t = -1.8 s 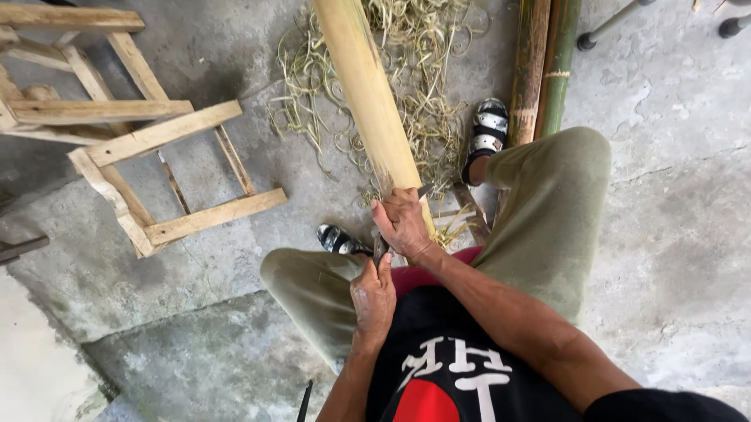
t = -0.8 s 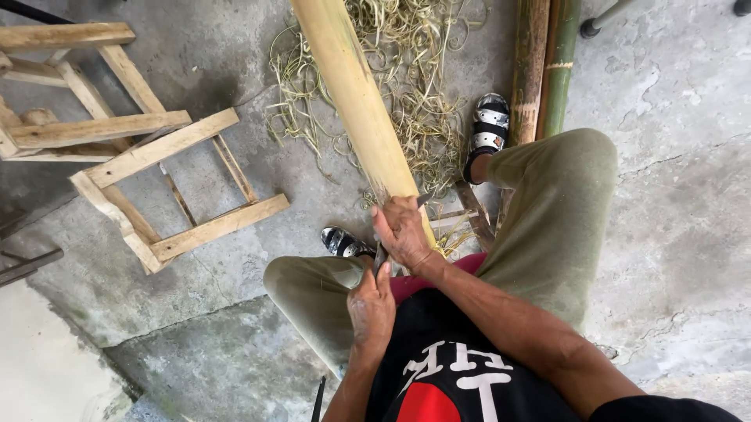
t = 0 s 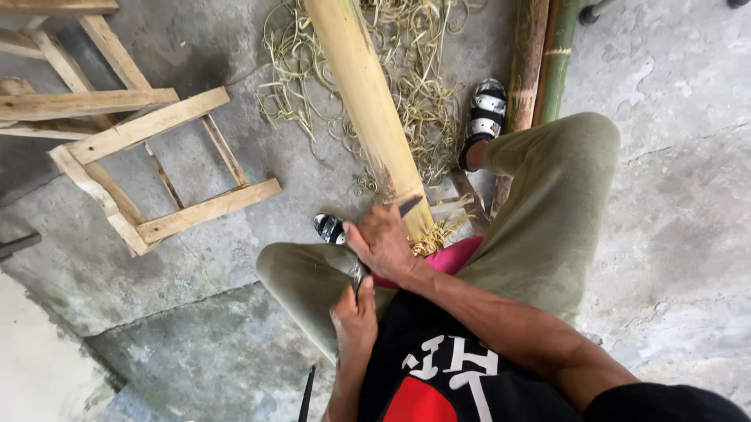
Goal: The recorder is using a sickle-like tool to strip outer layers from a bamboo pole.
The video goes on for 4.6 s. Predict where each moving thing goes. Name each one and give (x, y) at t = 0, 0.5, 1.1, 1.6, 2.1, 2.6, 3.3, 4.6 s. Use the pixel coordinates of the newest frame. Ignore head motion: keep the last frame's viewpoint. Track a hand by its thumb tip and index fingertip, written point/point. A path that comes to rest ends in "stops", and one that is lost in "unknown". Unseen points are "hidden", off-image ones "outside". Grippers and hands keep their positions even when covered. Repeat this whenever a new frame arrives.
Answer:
curved sickle with wooden handle: (361, 265) (378, 239) (379, 238) (376, 251) (379, 259) (364, 284) (369, 272) (380, 242)
left hand: (370, 282)/(370, 299) (386, 255)/(378, 269) (387, 256)/(379, 268) (384, 268)/(378, 281) (385, 274)/(380, 288) (372, 298)/(374, 307) (375, 287)/(376, 294) (390, 258)/(376, 260)
right hand: (348, 231)/(367, 244) (368, 207)/(380, 216) (370, 206)/(383, 219) (366, 215)/(381, 227) (364, 223)/(377, 234) (351, 250)/(367, 257) (359, 230)/(370, 232) (371, 214)/(385, 226)

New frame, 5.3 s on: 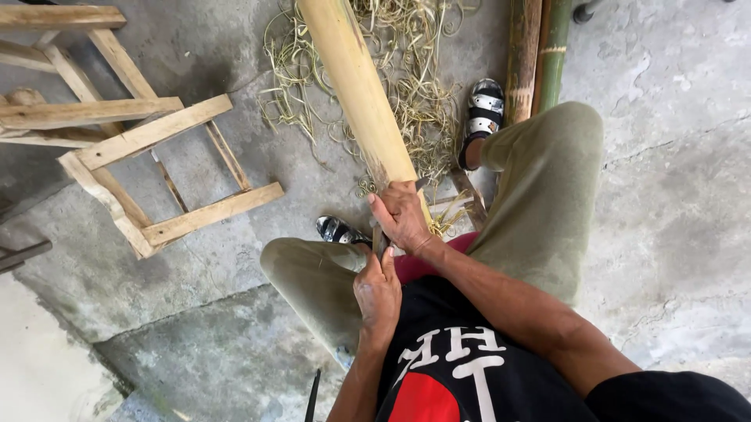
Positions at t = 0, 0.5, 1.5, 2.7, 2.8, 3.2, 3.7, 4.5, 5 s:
curved sickle with wooden handle: (380, 233) (375, 228) (373, 232) (383, 240) (380, 259) (393, 208) (400, 199) (405, 229) (412, 193)
left hand: (391, 249)/(382, 256) (382, 242)/(378, 256) (378, 245)/(373, 259) (393, 255)/(389, 271) (387, 271)/(382, 281) (390, 233)/(384, 247) (398, 222)/(391, 234) (394, 259)/(385, 275) (407, 216)/(397, 230)
right hand: (370, 198)/(384, 214) (363, 194)/(376, 206) (362, 203)/(374, 211) (371, 204)/(392, 220) (366, 225)/(384, 239) (416, 155)/(417, 157) (432, 161)/(433, 163) (444, 206)/(435, 205) (443, 175)/(441, 165)

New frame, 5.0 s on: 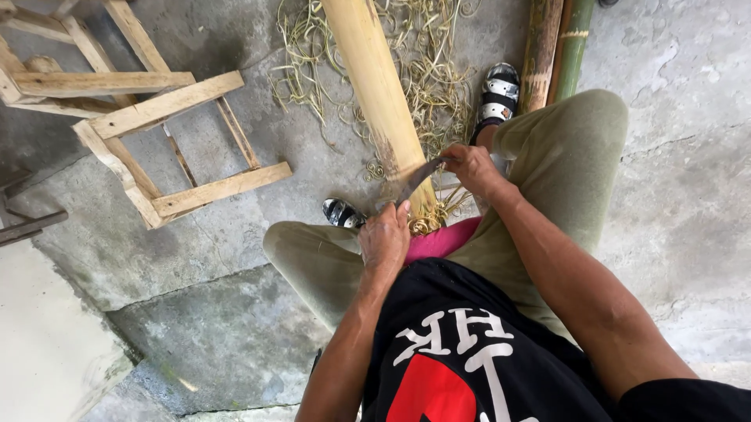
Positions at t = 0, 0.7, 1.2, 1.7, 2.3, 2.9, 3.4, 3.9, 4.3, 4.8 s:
curved sickle with wooden handle: (413, 183) (412, 180) (406, 171) (384, 97) (414, 188) (405, 147) (397, 124) (408, 166) (403, 149) (407, 159)
left hand: (408, 205)/(397, 219) (405, 194)/(393, 210) (389, 197)/(385, 205) (368, 109)/(361, 124) (396, 195)/(388, 205) (391, 159)/(385, 168) (383, 135)/(376, 148) (394, 179)/(386, 188) (391, 156)/(387, 168) (398, 168)/(392, 180)
right hand: (445, 166)/(443, 157) (447, 158)/(448, 152) (460, 172)/(468, 162) (414, 91)/(439, 83) (450, 190)/(462, 184) (441, 138)/(461, 145) (433, 114)/(453, 117) (443, 162)/(470, 162) (442, 142)/(462, 146) (442, 155)/(469, 161)

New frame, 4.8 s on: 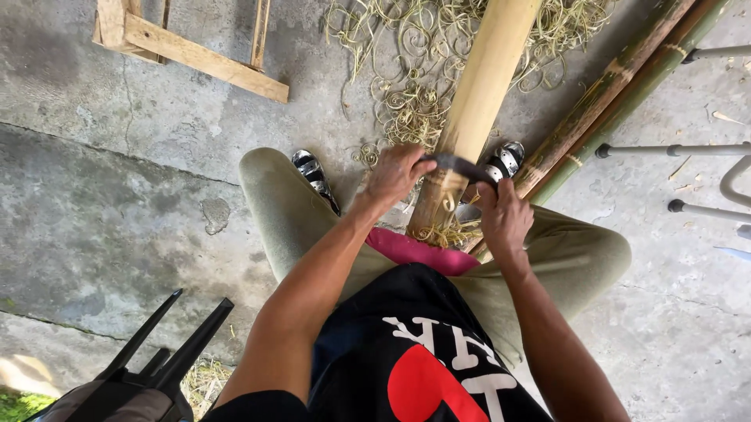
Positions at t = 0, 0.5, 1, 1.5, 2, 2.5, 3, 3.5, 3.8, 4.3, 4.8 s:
curved sickle with wooden handle: (448, 162) (460, 129) (445, 163) (456, 135) (460, 153) (451, 178) (428, 211) (271, 119) (296, 118) (307, 114) (307, 115)
small clump of curly bamboo shavings: (446, 236) (446, 236) (446, 236) (446, 236) (446, 236) (446, 236) (446, 236) (435, 227) (449, 235) (450, 225) (464, 219)
left hand: (437, 164)/(416, 168) (445, 129)/(430, 137) (433, 166)/(417, 163) (440, 136)/(427, 144) (445, 156)/(431, 156) (432, 186)/(419, 187) (409, 222)/(396, 219) (301, 164)/(270, 161) (300, 170)/(282, 177) (304, 157)/(290, 162) (301, 159)/(288, 164)
right hand: (482, 181)/(496, 200) (497, 148)/(505, 155) (479, 181)/(495, 198) (499, 154)/(505, 169) (496, 172)/(505, 186) (488, 192)/(492, 203) (477, 239)/(475, 228) (427, 228)/(422, 221) (453, 228)/(447, 227) (450, 206)/(477, 180) (468, 202)/(468, 207)

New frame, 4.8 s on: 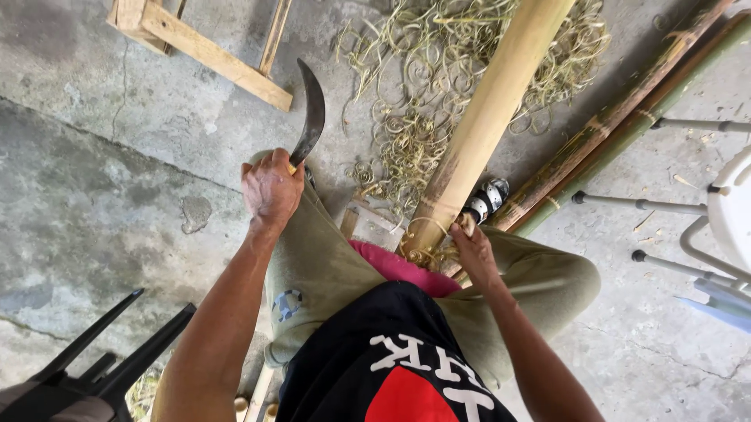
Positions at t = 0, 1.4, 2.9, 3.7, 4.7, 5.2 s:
curved sickle with wooden handle: (313, 123) (318, 137) (489, 119) (431, 219) (443, 209) (433, 215)
pale peeled bamboo pole: (492, 108) (515, 84) (497, 114) stops
small clump of curly bamboo shavings: (451, 240) (447, 259) (447, 259) hidden hidden hidden
left hand: (301, 165)/(287, 168) (307, 174)/(292, 174) (476, 122)/(451, 129) (423, 219)/(397, 218) (425, 210)/(408, 201) (418, 219)/(402, 209)
right hand: (455, 225)/(453, 230) (449, 175)/(456, 154) (507, 136)/(521, 140) (452, 234)/(461, 245) (467, 221)/(478, 220) (451, 236)/(460, 243)

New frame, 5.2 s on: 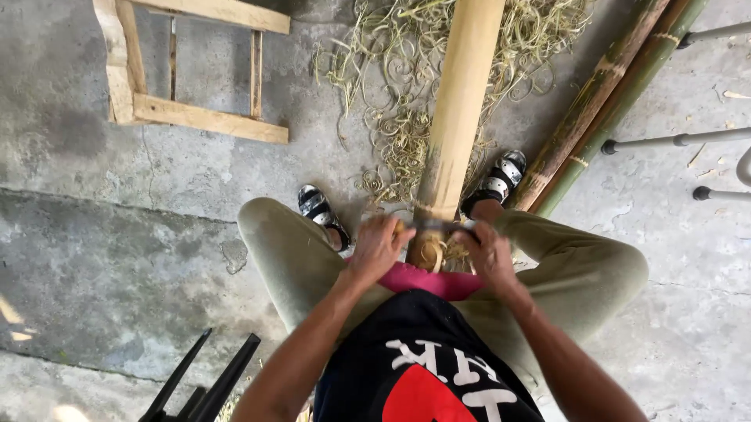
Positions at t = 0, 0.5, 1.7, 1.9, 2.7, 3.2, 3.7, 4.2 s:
curved sickle with wooden handle: (431, 224) (450, 157) (441, 211) (434, 245) (442, 210) (455, 137) (431, 229) (450, 141)
left hand: (413, 233)/(397, 226) (436, 166)/(418, 162) (428, 222)/(410, 215) (419, 252)/(404, 240) (429, 220)/(414, 209) (436, 143)/(425, 138) (415, 238)/(403, 226) (433, 146)/(422, 139)
right hand: (456, 240)/(469, 244) (478, 166)/(491, 173) (463, 218)/(478, 227) (455, 256)/(471, 253) (462, 216)/(475, 223) (478, 146)/(493, 154) (453, 243)/(469, 247) (471, 151)/(489, 161)

